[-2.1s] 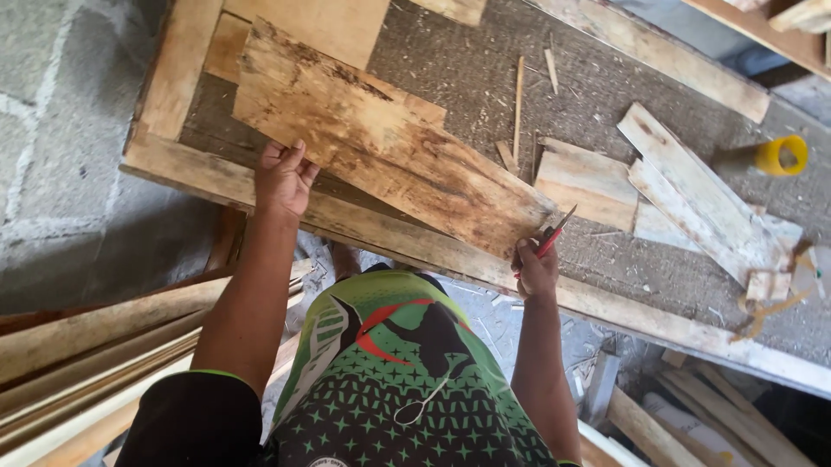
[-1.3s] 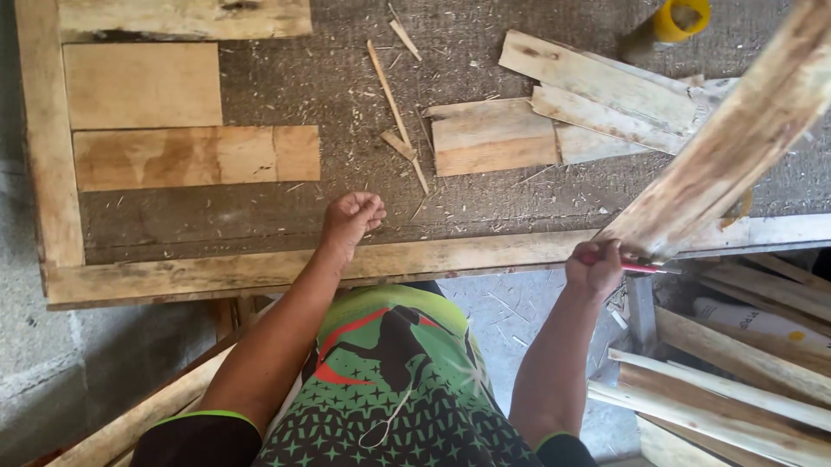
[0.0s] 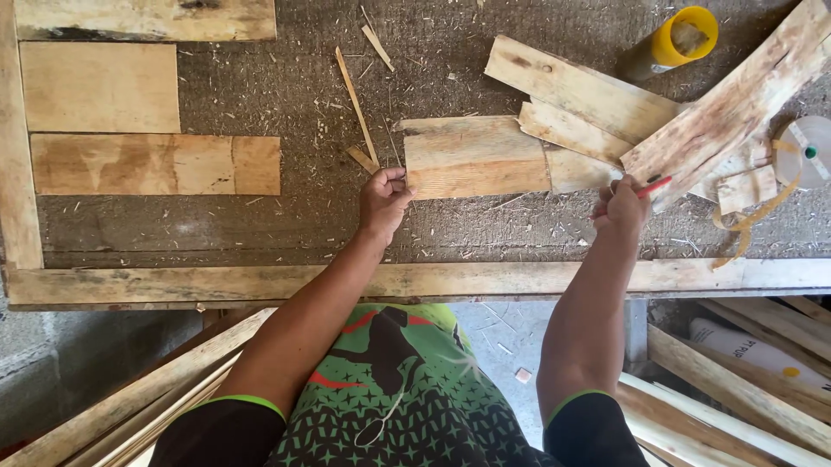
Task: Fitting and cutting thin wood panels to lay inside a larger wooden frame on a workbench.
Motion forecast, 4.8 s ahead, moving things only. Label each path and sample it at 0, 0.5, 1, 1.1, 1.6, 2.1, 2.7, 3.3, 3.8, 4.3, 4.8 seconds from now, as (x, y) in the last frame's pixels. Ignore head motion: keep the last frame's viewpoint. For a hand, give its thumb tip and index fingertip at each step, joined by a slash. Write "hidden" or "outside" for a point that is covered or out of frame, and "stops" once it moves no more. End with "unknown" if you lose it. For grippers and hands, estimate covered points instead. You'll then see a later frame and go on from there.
brown-stained thin wood panel: (738, 110) (700, 111) stops
long grey and orange thin wood panel: (552, 156) (546, 155) (525, 163) (512, 172) (447, 188) (401, 202) (335, 222) (405, 200) (460, 204) (421, 207) (325, 214)
red utility knife: (652, 187) (544, 184) (559, 168) (561, 166) (553, 153) (564, 154) (563, 175) (635, 208) (685, 231) (636, 228) (516, 220)
left hand: (416, 189)/(406, 172) (401, 189)/(392, 170) (354, 206)/(347, 191) (337, 213)/(330, 198) (254, 242)/(247, 227) (207, 268)/(199, 254) (108, 299)/(101, 289) (172, 258)/(159, 245) (231, 240)/(226, 231) (184, 259)/(178, 254) (91, 275)/(83, 273)
right hand: (627, 176)/(624, 176) (537, 194)/(549, 174) (557, 171)/(566, 171) (557, 166)/(566, 168) (542, 165)/(551, 164) (545, 160)/(554, 156) (553, 191)/(559, 181) (609, 207)/(616, 208) (670, 231)/(667, 227) (614, 220)/(615, 222) (495, 222)/(493, 225)

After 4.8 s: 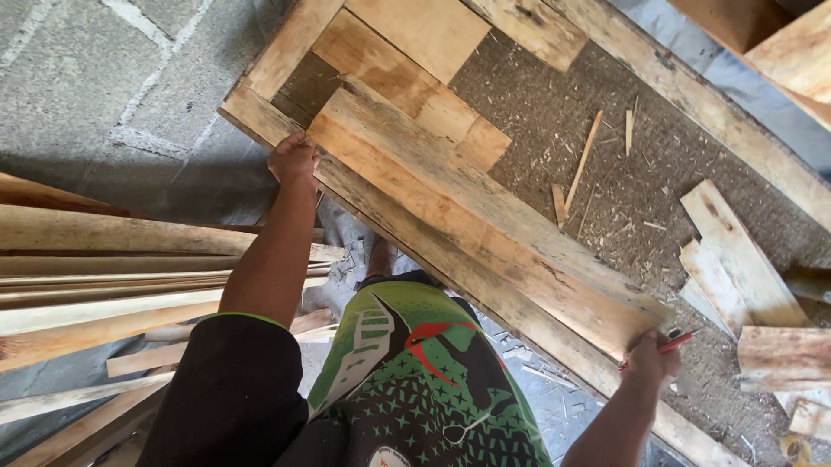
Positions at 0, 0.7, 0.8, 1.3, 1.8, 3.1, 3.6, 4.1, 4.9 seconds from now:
long grey and orange thin wood panel: (480, 223) (451, 192) (449, 191) (447, 189) (441, 184) (439, 187) (467, 182) (505, 197) (586, 249)
red utility knife: (675, 342) (638, 305) (634, 302) (628, 298) (625, 292) (633, 304) (663, 338) (657, 397) outside
left hand: (312, 139)/(306, 132) (288, 120)/(285, 112) (288, 119)/(285, 111) (294, 118)/(286, 110) (293, 114)/(284, 107) (292, 116)/(283, 109) (336, 116)/(336, 113) (425, 130)/(422, 127) (511, 207)/(509, 207)
right hand: (651, 331)/(648, 333) (618, 294)/(614, 299) (613, 293)/(609, 297) (608, 287)/(604, 295) (605, 283)/(603, 286) (612, 295)/(610, 298) (643, 324)/(639, 326) (637, 379)/(635, 379) outside

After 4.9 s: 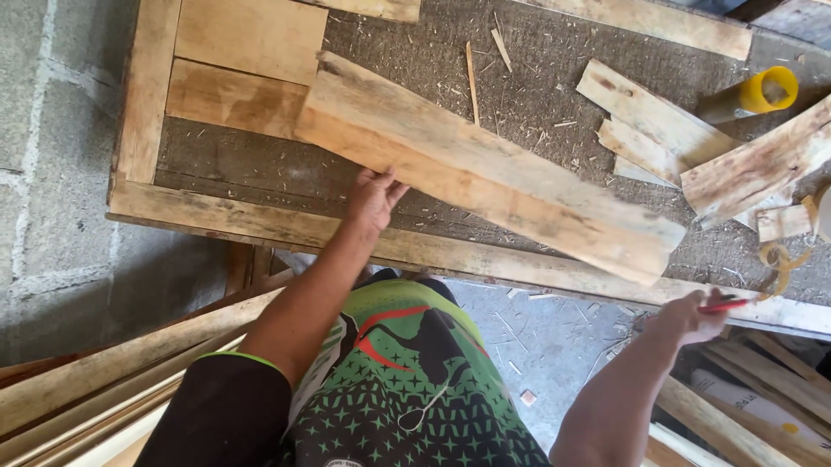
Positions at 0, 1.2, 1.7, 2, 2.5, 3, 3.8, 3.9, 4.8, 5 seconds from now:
long grey and orange thin wood panel: (487, 169) (588, 205) (597, 195) stops
red utility knife: (725, 305) (580, 195) (538, 184) (548, 183) (543, 180) (540, 173) (543, 178) (544, 175) (543, 195) (541, 201)
left hand: (395, 167)/(394, 167) (492, 220)/(493, 222) (509, 212)/(505, 209) (512, 219)/(525, 184) (514, 205)/(527, 180) (508, 202)/(526, 176) (514, 194)/(526, 171) (510, 195)/(526, 171) (518, 212)/(529, 170) (521, 212)/(529, 168)
right hand: (702, 294)/(714, 290) (577, 214)/(589, 188) (538, 203)/(544, 179) (547, 211)/(555, 177) (544, 200)/(549, 172) (547, 192)/(545, 172) (549, 189)/(546, 171) (549, 188)/(546, 171) (548, 210)/(545, 190) (547, 216)/(543, 198)

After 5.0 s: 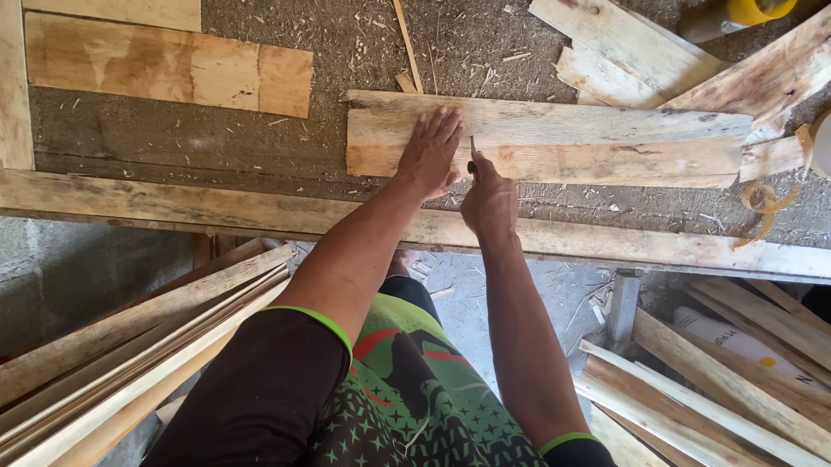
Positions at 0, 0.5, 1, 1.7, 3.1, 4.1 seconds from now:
red utility knife: (473, 161) (472, 180) (469, 197) (474, 151) (470, 135) (468, 210)
right hand: (479, 179)/(476, 157) (477, 197)/(474, 177) (475, 212)/(472, 192) (475, 168)/(478, 146) (479, 153)/(469, 139) (477, 221)/(470, 203)

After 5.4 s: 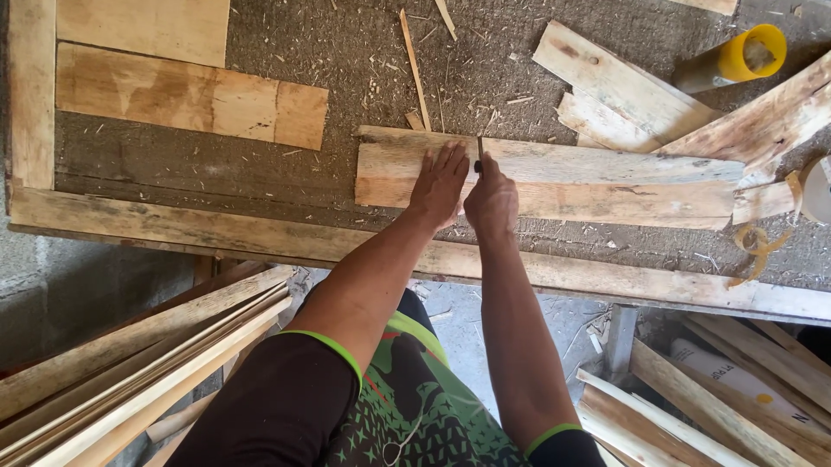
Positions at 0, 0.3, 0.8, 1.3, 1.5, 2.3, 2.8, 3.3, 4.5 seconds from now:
long grey and orange thin wood panel: (549, 180) (549, 180) (549, 180) (549, 180) (549, 180) (566, 180) (577, 177) (583, 180) (544, 198)
red utility knife: (479, 161) (479, 163) (476, 216) (476, 242) (501, 231) (494, 147) (500, 148) (503, 154) (555, 231)
left hand: (453, 205)/(466, 151) (455, 207)/(467, 150) (455, 206)/(467, 152) (458, 210)/(468, 155) (460, 208)/(465, 154) (381, 156)/(380, 167) (392, 158)/(400, 171) (406, 170)/(401, 196) (333, 138)/(353, 122)
right hand: (487, 173)/(485, 158) (488, 180)/(479, 162) (485, 229)/(475, 216) (483, 255)/(480, 241) (496, 250)/(500, 237) (494, 156)/(507, 140) (502, 151)/(511, 139) (502, 151)/(513, 140) (534, 216)/(532, 219)

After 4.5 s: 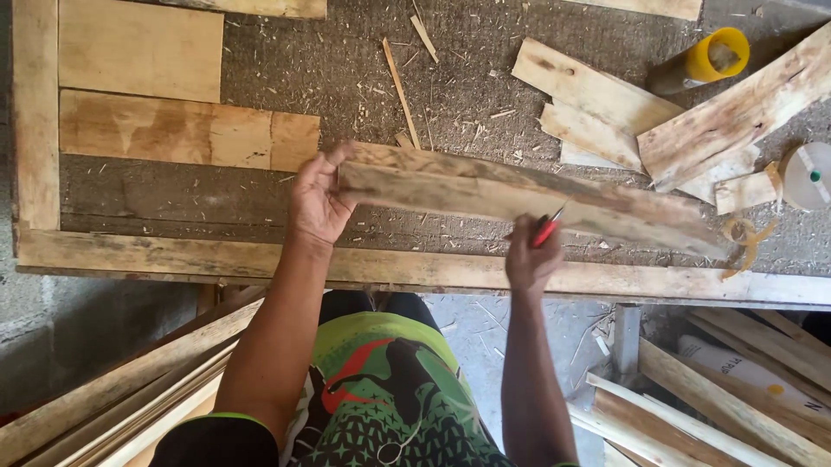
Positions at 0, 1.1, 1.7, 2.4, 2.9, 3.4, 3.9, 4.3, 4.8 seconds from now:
long grey and orange thin wood panel: (532, 198) (545, 210) (532, 204) stops
red utility knife: (545, 230) (490, 181) (486, 187) (473, 183) (470, 176) (467, 187) (463, 216) (457, 238) (456, 262)
left hand: (328, 154)/(346, 138) (463, 212)/(475, 175) (425, 221)/(424, 189) (445, 229)/(453, 175) (442, 220)/(451, 173) (441, 220)/(448, 173) (441, 220)/(451, 174) (443, 227)/(460, 186) (433, 227)/(459, 194)
right hand: (524, 216)/(523, 220) (481, 185)/(499, 173) (482, 206)/(496, 182) (478, 202)/(483, 181) (478, 196)/(473, 178) (468, 203)/(465, 189) (466, 228)/(464, 212) (460, 255)/(459, 236) (460, 277)/(460, 259)

